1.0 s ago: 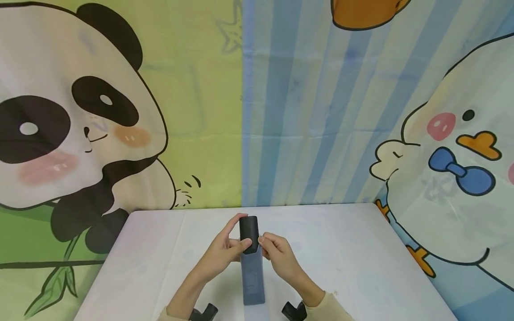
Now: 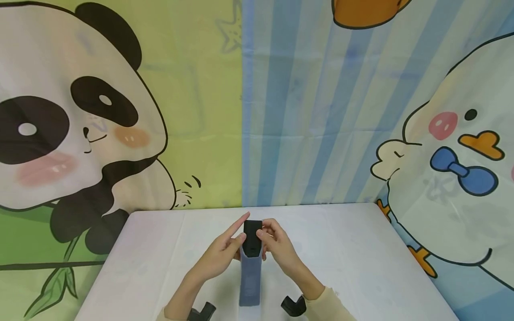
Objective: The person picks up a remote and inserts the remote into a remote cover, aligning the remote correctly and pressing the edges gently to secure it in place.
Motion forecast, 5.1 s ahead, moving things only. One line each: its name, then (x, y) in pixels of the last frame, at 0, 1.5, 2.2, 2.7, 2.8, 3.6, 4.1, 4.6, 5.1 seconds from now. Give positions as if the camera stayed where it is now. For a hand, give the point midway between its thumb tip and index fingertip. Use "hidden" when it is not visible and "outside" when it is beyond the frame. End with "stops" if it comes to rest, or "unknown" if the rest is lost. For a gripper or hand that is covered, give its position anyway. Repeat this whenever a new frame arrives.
black remote control: (251, 261) (257, 263) (254, 249) (250, 254) (251, 254) (257, 246) (260, 249) (252, 261) (247, 260)
translucent remote cover: (251, 285) (258, 282) (254, 262) (251, 245) (253, 243) (257, 237) (260, 240) (253, 251) (250, 250)
left hand: (245, 227) (244, 251) (247, 257) (244, 252) (246, 252) (254, 257) (256, 258) (252, 251) (246, 247)
right hand: (255, 232) (255, 232) (256, 236) (251, 264) (251, 270) (271, 246) (268, 243) (262, 252) (257, 260)

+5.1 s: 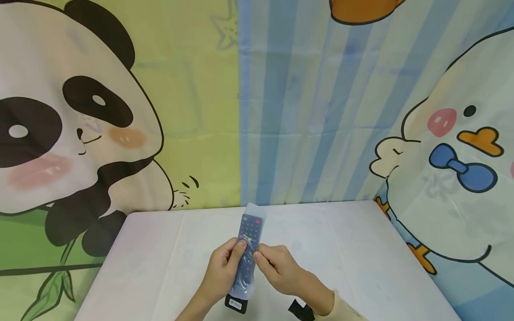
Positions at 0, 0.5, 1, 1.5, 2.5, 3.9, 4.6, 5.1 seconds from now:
black remote control: (245, 261) (248, 259) (254, 260) (261, 266) (261, 268) (256, 277) (237, 277) (244, 286)
translucent remote cover: (247, 251) (249, 250) (255, 251) (260, 256) (259, 261) (254, 272) (237, 271) (244, 280)
left hand: (244, 249) (247, 250) (251, 256) (245, 276) (240, 251) (239, 259) (232, 247) (239, 262)
right hand: (255, 261) (257, 258) (253, 243) (259, 245) (258, 249) (254, 262) (253, 274) (255, 257)

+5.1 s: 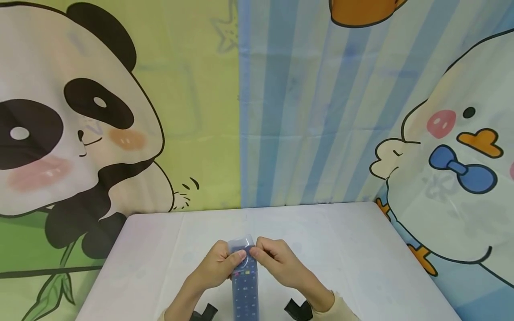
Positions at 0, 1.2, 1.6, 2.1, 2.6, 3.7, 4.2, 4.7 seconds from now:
black remote control: (245, 287) (247, 284) (260, 271) (263, 269) (249, 272) (234, 263) (252, 264) (260, 266)
translucent remote cover: (245, 282) (247, 279) (260, 264) (262, 262) (249, 266) (234, 258) (251, 257) (259, 260)
left hand: (240, 263) (246, 257) (247, 265) (247, 279) (243, 242) (236, 230) (237, 235) (243, 250)
right hand: (256, 259) (249, 260) (262, 239) (259, 236) (248, 244) (247, 265) (245, 247) (256, 247)

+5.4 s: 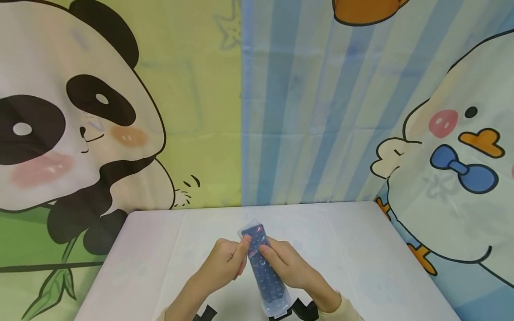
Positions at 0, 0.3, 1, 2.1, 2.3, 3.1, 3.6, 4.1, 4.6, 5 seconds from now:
black remote control: (266, 271) (267, 280) (256, 276) (255, 273) (258, 258) (260, 253) (255, 240) (251, 240) (258, 246) (272, 263)
translucent remote cover: (264, 267) (265, 276) (254, 272) (255, 270) (258, 256) (260, 250) (256, 238) (252, 238) (258, 244) (272, 261)
left hand: (242, 260) (239, 266) (235, 253) (249, 246) (253, 251) (257, 254) (259, 243) (256, 240) (262, 247) (256, 246)
right hand: (256, 253) (256, 262) (257, 264) (255, 247) (263, 232) (261, 222) (265, 222) (262, 234) (259, 228) (264, 239)

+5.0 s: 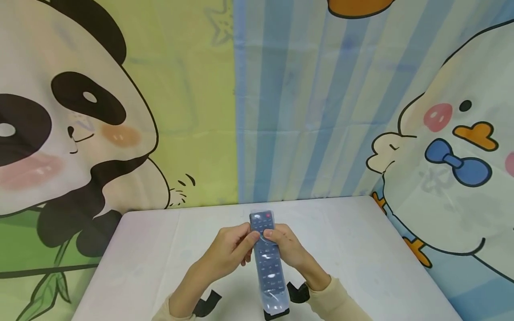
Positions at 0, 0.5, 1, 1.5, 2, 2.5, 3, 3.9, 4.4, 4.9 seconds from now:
black remote control: (268, 262) (274, 265) (267, 263) (262, 272) (256, 272) (243, 256) (242, 248) (242, 240) (253, 247) (265, 233)
translucent remote cover: (268, 260) (274, 264) (267, 262) (262, 271) (256, 271) (242, 254) (242, 246) (242, 239) (253, 247) (265, 233)
left hand: (252, 245) (251, 257) (248, 252) (250, 239) (243, 242) (233, 226) (231, 216) (230, 211) (243, 217) (255, 255)
right hand: (260, 238) (264, 239) (258, 237) (253, 248) (245, 246) (252, 255) (256, 254) (260, 260) (250, 244) (261, 228)

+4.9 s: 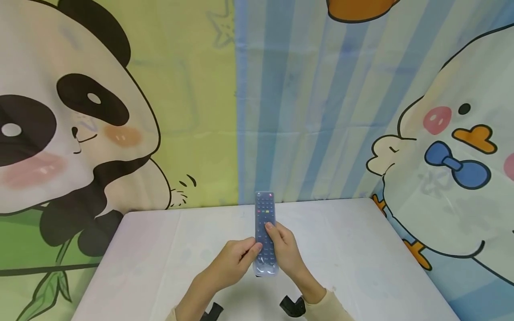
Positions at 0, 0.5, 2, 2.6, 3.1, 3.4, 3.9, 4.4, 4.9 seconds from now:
black remote control: (265, 234) (262, 238) (253, 238) (252, 253) (257, 266) (252, 267) (247, 257) stops
translucent remote cover: (265, 234) (262, 239) (253, 233) (252, 259) (258, 271) (253, 271) (247, 258) (247, 261) (250, 262)
left hand: (255, 255) (254, 267) (250, 243) (249, 249) (260, 258) (256, 258) (252, 257) (253, 261) (255, 253)
right hand: (261, 229) (260, 233) (262, 246) (263, 247) (266, 243) (262, 244) (253, 248) (258, 243) (262, 244)

